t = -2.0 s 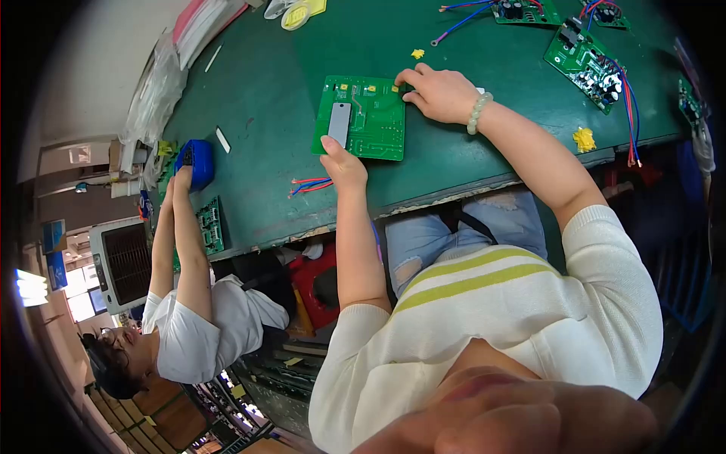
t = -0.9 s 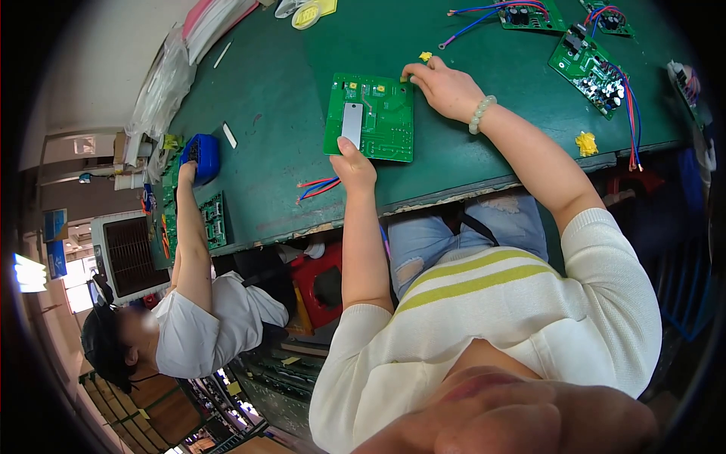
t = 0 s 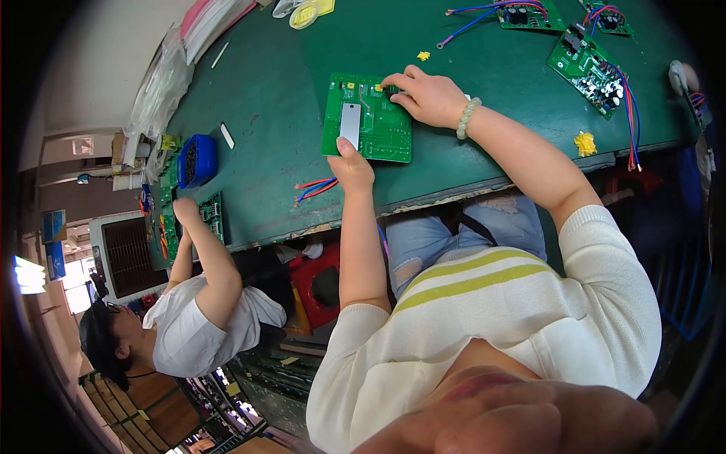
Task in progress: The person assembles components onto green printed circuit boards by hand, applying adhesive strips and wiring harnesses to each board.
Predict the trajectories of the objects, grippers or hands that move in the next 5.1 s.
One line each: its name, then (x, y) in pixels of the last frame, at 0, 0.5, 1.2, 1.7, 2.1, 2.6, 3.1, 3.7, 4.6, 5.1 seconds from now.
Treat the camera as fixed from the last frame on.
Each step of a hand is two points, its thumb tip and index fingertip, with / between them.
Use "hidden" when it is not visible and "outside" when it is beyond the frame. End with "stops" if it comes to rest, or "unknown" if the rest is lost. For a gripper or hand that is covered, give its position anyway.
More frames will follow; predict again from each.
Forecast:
green circuit board with metal plate and red and blue wires: (368, 118) (370, 118) (370, 117) (374, 120) (376, 122) (379, 122) hidden hidden (382, 118) (383, 118)
flat white-handled blade tool: (467, 98) (465, 96) hidden hidden (454, 94) hidden hidden (494, 72) (434, 42) (430, 57)
small yellow tape piece: (378, 87) (378, 87) (379, 85) (374, 66) hidden hidden hidden hidden hidden hidden
small yellow tape piece: (349, 86) (349, 86) (349, 86) (349, 86) (366, 86) (367, 86) (369, 82) hidden hidden hidden
right hand: (397, 99)/(390, 86) (394, 97)/(387, 87) (394, 91)/(388, 85) (395, 75)/(386, 67) (381, 94)/(374, 85) (381, 96)/(374, 86) (385, 82)/(378, 78) (430, 69)/(428, 57) (441, 52)/(439, 34) (443, 63)/(436, 56)

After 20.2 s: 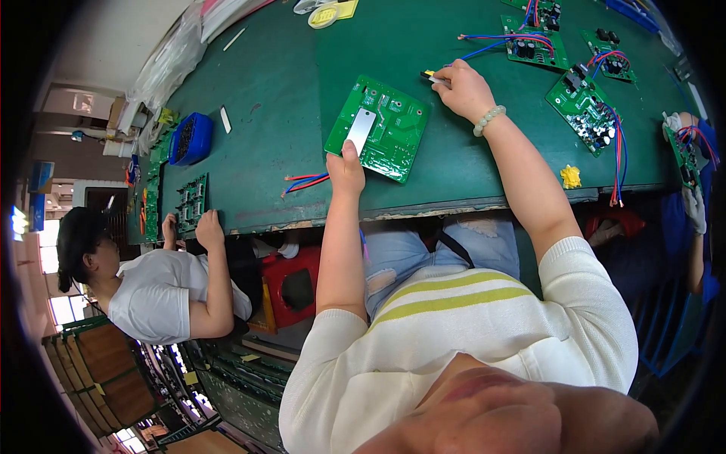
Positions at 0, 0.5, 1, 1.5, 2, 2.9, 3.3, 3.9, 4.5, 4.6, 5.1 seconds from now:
green circuit board with metal plate and red and blue wires: (378, 127) (378, 127) (378, 127) (377, 127) (376, 128) (377, 128) (376, 127) (376, 130) (372, 135) (348, 158) (314, 215)
flat white-handled blade tool: (438, 81) (451, 55) (451, 51) (466, 50) (463, 50) (463, 48) (468, 82) (475, 84) (467, 63) (473, 45) (474, 31)
left hand: (347, 140)/(353, 127) (347, 140)/(353, 128) (348, 139)/(353, 128) (349, 139)/(355, 128) (349, 140)/(355, 128) (349, 140)/(355, 129) (351, 139)/(356, 128) (350, 141)/(355, 130) (373, 131)/(368, 131) (370, 129)/(368, 121) (387, 126)/(367, 115)
right hand: (440, 88)/(440, 80) (448, 67)/(451, 51) (448, 60)/(447, 53) (462, 46)/(459, 39) (457, 51)/(458, 42) (458, 50)/(456, 42) (467, 74)/(490, 88) (471, 84)/(501, 90) (470, 64)/(494, 76) (467, 56)/(483, 62) (470, 37)/(473, 31)

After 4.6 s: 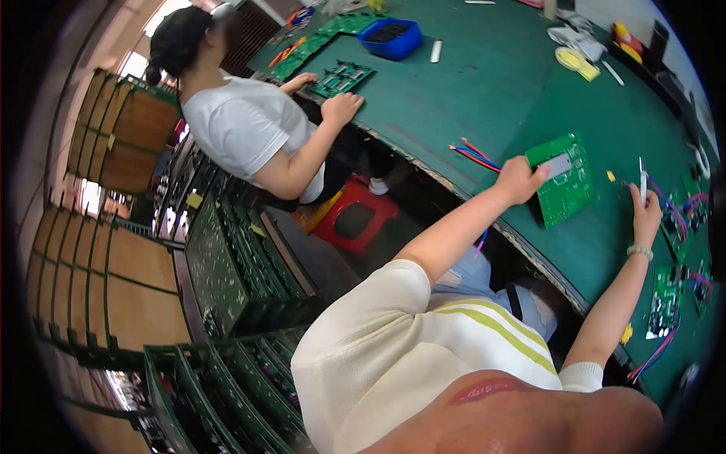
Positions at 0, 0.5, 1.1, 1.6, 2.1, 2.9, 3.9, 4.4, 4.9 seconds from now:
green circuit board with metal plate and red and blue wires: (559, 178) (523, 206) (566, 201) (599, 203) (705, 229) hidden (677, 348) stops
flat white-handled blade tool: (643, 183) (651, 174) (636, 176) (558, 173) (698, 206) hidden (607, 141) (602, 152) (598, 151)
left hand: (549, 168)/(548, 161) (564, 179)/(553, 157) (550, 181)/(572, 179) (501, 143)/(485, 118) (494, 141)/(485, 124) (512, 151)/(509, 140) (511, 150)/(506, 149) (509, 149)/(505, 148) unknown
right hand: (635, 186)/(639, 200) (646, 176)/(650, 173) (620, 178)/(609, 166) (548, 190)/(560, 179) (682, 203)/(685, 196) (690, 341)/(692, 345) (594, 134)/(588, 140) (591, 146)/(586, 150) (584, 153)/(584, 151)

